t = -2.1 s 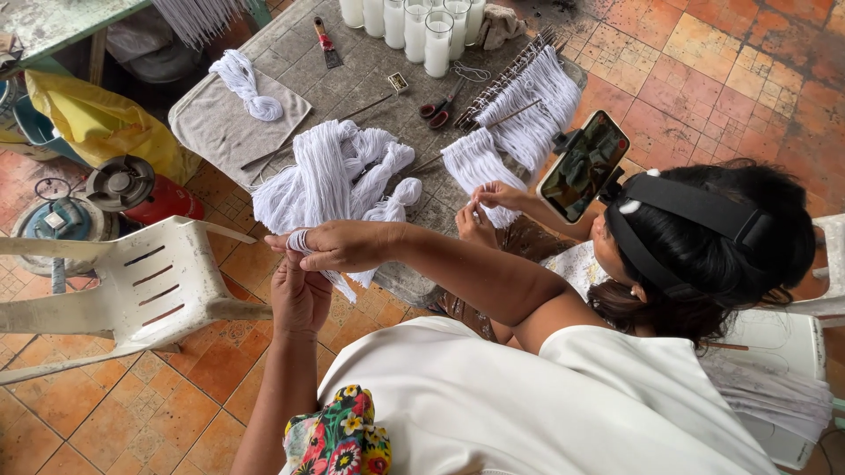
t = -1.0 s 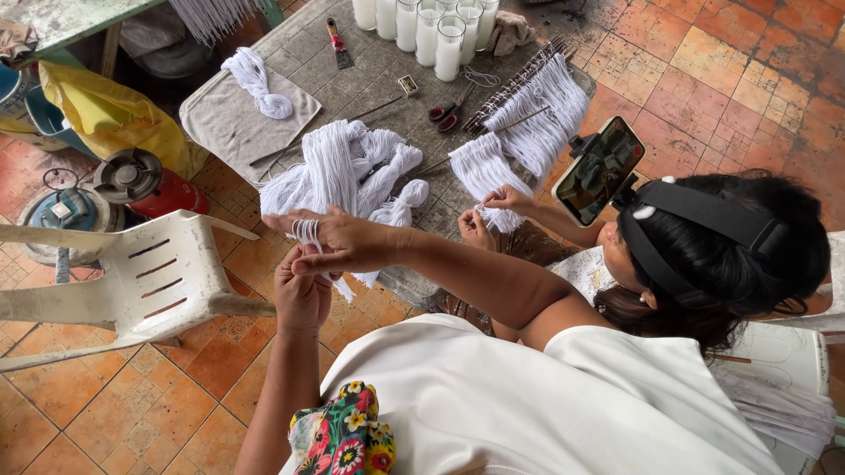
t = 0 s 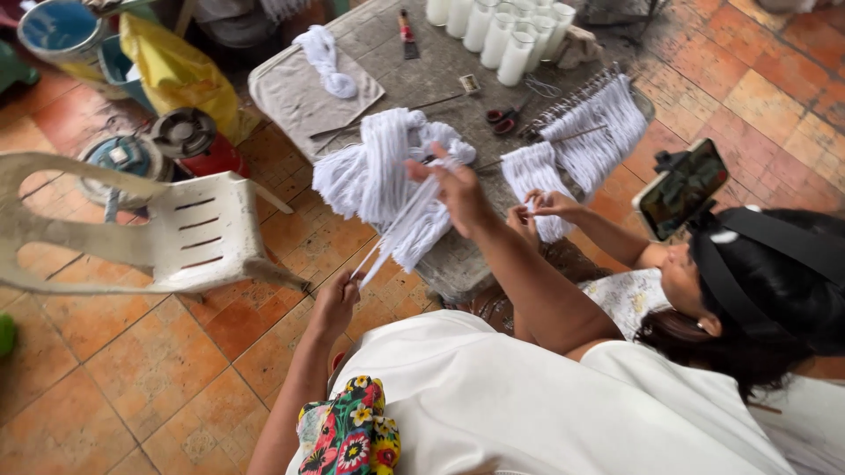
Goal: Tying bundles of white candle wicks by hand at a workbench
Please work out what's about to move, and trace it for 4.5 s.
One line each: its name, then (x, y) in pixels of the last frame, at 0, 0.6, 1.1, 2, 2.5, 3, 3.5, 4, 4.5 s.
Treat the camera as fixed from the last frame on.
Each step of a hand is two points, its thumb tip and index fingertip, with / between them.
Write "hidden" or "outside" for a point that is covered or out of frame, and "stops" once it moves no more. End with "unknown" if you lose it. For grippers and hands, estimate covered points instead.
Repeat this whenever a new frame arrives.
white plastic chair: (156, 232) (156, 232) (156, 232) (156, 232) (139, 233) (140, 232) (174, 258) (185, 263) (186, 254)
bunch of looped white wicks: (401, 227) (393, 223) (345, 251) (333, 121) (359, 106) (349, 102) (348, 138) (337, 135) (354, 152)
left hand: (353, 282)/(364, 279) (276, 455)/(281, 456) (238, 438)/(251, 424) (232, 277)/(244, 279) outside outside (36, 278)/(15, 294) (49, 301)/(53, 310) (146, 270)/(137, 282)
right hand: (436, 167)/(434, 142) (391, 178)/(389, 150) (333, 204)/(358, 168) (347, 78)/(338, 73) (367, 62)/(367, 66) (358, 54)/(356, 56) (355, 91)/(353, 92) (341, 88)/(339, 91) (372, 116)/(371, 112)

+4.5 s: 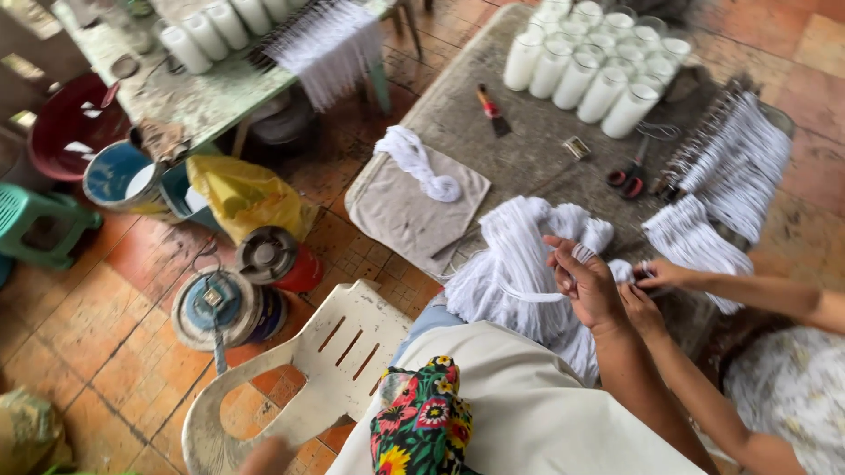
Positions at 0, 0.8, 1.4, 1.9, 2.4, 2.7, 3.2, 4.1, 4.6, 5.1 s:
bunch of looped white wicks: (544, 296) (542, 234) (541, 198) (519, 222) (500, 219) stops
left hand: (310, 442)/(301, 455) (412, 253)/(410, 260) (502, 205)/(506, 215) (498, 212)/(504, 211) (491, 210)/(493, 213) stops

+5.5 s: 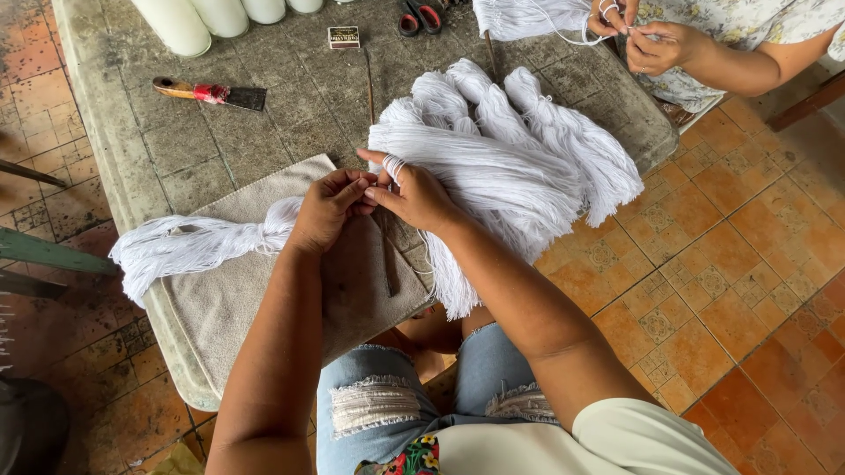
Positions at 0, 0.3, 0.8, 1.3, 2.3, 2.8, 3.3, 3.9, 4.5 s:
bunch of looped white wicks: (392, 168) (393, 167) (402, 160) (392, 169) (380, 223) (334, 197) (333, 197) (508, 162) (425, 224)
single white wick strand: hidden hidden hidden hidden hidden hidden hidden (343, 198) (366, 265)
left hand: (368, 179)/(374, 178) (369, 179)/(375, 178) (346, 162)/(354, 156) (224, 204)/(228, 196) (282, 239)/(275, 203) (283, 236)/(272, 203) (287, 241)/(277, 209) (266, 238)/(269, 210) (335, 280)/(337, 278)
right hand: (369, 190)/(360, 151) (370, 191)/(362, 147) (375, 182)/(368, 140) (355, 181)/(347, 174) (368, 242)/(374, 240) (316, 215)/(311, 210) (311, 215)/(311, 212) (537, 72)/(548, 76) (390, 244)/(393, 244)

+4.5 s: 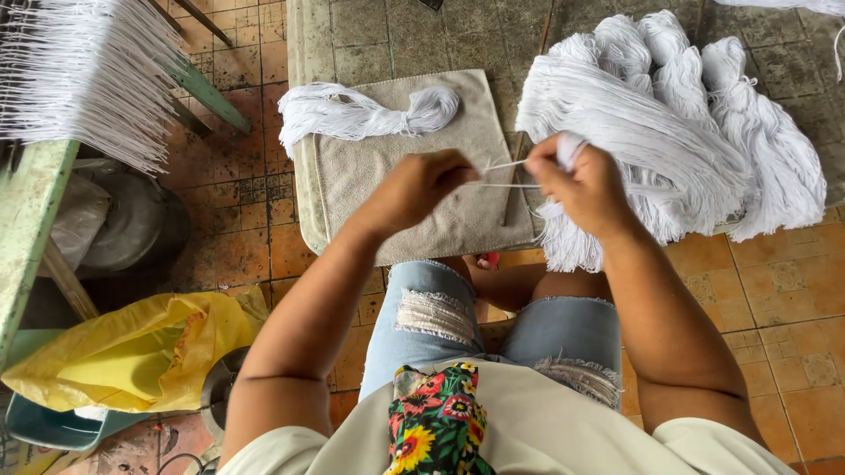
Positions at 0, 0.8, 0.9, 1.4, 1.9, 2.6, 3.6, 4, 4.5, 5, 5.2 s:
bunch of looped white wicks: (576, 156) (597, 193) (594, 193) (608, 188) (622, 97) (510, 135) (491, 139) (493, 140) (477, 162) (459, 175) (482, 159)
single white wick strand: (502, 175) (465, 185) (463, 186) (466, 184) (439, 134) (447, 145) (442, 147) (445, 144) (455, 147) (367, 186) (375, 209)
left hand: (471, 177)/(470, 178) (364, 183)/(362, 178) (366, 184)/(362, 182) (367, 188)/(361, 184) (330, 162)/(339, 148) (442, 149)/(441, 151) (437, 153)/(436, 153) (443, 150)/(442, 150) (444, 149)/(444, 147) (453, 173)/(459, 176) (463, 179)/(464, 185)
right hand: (531, 164)/(534, 166) (601, 143)/(602, 151) (600, 144)/(602, 151) (624, 129)/(628, 119) (563, 96)/(596, 60) (460, 137)/(473, 99) (447, 142)/(449, 144) (459, 141)/(453, 146) (481, 131)/(479, 144) (423, 206)/(410, 157) (479, 129)/(468, 82)

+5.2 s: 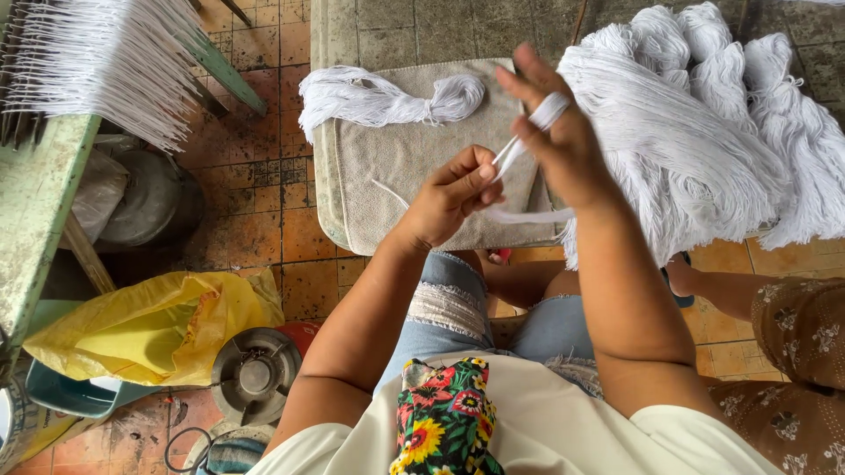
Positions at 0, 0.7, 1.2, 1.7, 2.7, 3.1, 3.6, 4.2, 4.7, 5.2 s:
bunch of looped white wicks: (512, 152) (632, 135) (527, 122) (525, 123) (717, 71) (619, 63) (627, 169) (629, 175) stops
single white wick strand: hidden hidden hidden hidden (517, 113) (535, 87) (502, 148) stops
left hand: (490, 171)/(491, 178) (445, 126)/(442, 132) (436, 73)/(435, 77) (446, 80)/(441, 81) (457, 75)/(447, 38) (518, 106)/(516, 124) (352, 141)/(351, 143) (420, 142)/(417, 140) (406, 140)/(405, 135) (385, 136)/(378, 138)
right hand: (513, 120)/(504, 69) outside/(754, 39) (464, 74)/(463, 65) (459, 81)/(454, 71) (707, 0)/(699, 12) (565, 76)/(565, 81) (631, 96)/(639, 97) stops

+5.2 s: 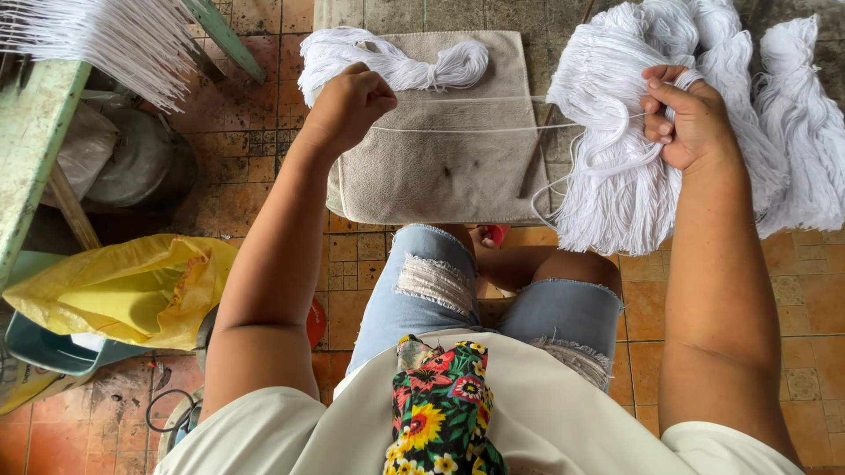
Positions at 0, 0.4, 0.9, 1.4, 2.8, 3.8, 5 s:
bunch of looped white wicks: (636, 160) (635, 159) (655, 151) (623, 105) (525, 115) (509, 134) (743, 77)
single white wick strand: (508, 119) (492, 120) (485, 99) (478, 126) (480, 96) (487, 108) hidden
left hand: (395, 102)/(388, 103) (377, 121)/(373, 120) (372, 113)/(367, 109) (383, 107)/(388, 97) (474, 97)/(472, 94) (491, 107)/(491, 102) (467, 69)/(465, 74)
right hand: (648, 83)/(651, 78) (639, 87)/(642, 82) (687, 67)/(687, 53) (559, 99)/(570, 79) (485, 110)/(485, 112) (508, 118)/(506, 134) outside

